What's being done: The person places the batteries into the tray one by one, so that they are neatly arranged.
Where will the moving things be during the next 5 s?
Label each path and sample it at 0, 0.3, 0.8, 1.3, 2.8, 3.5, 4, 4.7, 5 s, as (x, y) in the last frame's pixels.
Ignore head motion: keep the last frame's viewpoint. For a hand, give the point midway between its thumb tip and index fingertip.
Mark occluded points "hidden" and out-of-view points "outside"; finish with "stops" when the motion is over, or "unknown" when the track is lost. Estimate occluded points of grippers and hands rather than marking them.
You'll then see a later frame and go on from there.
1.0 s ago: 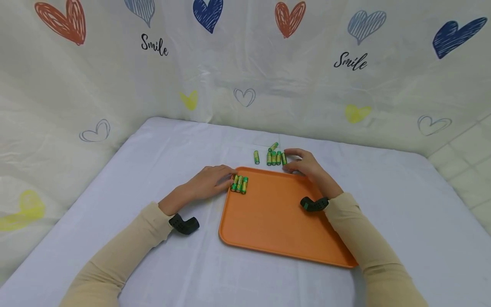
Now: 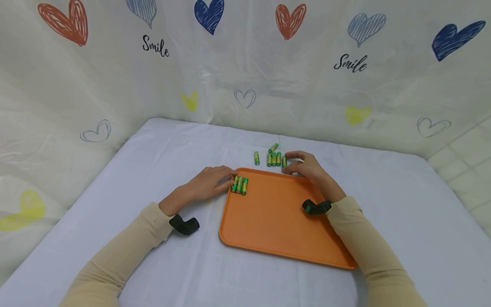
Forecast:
green and yellow battery: (284, 162) (284, 162) (281, 164) (274, 168) (252, 186) stops
right hand: (290, 162) (291, 162) (288, 165) (281, 168) (258, 186) (257, 185) (258, 183) (264, 179) (269, 175)

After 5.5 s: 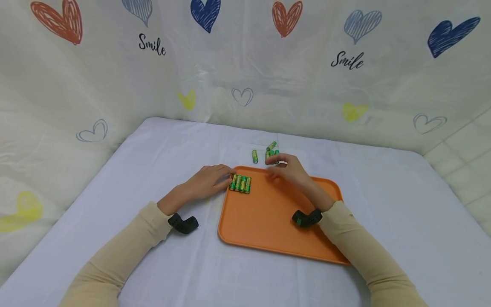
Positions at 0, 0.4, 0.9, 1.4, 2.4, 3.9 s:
right hand: (274, 166) (281, 159) (286, 155) (284, 155) stops

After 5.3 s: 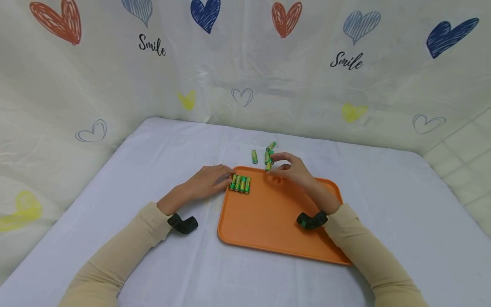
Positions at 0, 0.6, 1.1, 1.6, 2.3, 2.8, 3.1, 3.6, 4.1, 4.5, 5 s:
green and yellow battery: (269, 165) (260, 173) (255, 182) (252, 185) stops
right hand: (276, 164) (268, 173) (261, 182) (259, 183) (262, 178) (265, 175) (267, 173) (274, 167) (278, 162) (278, 159) (278, 156)

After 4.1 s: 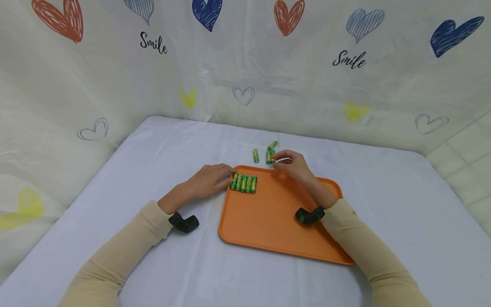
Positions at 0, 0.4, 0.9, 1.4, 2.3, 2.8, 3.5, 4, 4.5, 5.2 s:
green and yellow battery: (273, 154) (273, 154) (273, 156) (272, 155) (272, 159) (273, 160) (275, 162) (274, 165) (266, 172) (261, 185)
right hand: (280, 161) (279, 158) (280, 156) (279, 156) (278, 159) (279, 158) (281, 160) (280, 164) (272, 173) (268, 185)

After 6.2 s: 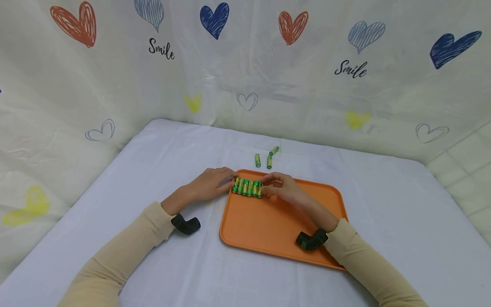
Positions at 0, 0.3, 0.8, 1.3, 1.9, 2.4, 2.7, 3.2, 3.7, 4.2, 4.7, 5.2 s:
right hand: (268, 185) (269, 184) (273, 177) (277, 170) (279, 164) (279, 161) (277, 160) (275, 162) (276, 163) stops

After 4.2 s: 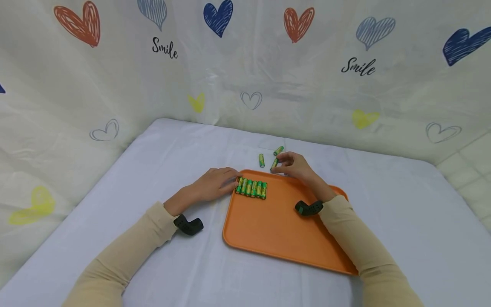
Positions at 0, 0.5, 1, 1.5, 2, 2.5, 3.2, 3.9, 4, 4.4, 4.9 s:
green and yellow battery: (275, 165) (274, 166) (276, 165) (276, 171) (274, 179) (271, 189) stops
right hand: (281, 164) (281, 164) (284, 164) (283, 170) (281, 179) (279, 188) (278, 190) (278, 185) (278, 184) (279, 180) (281, 173)

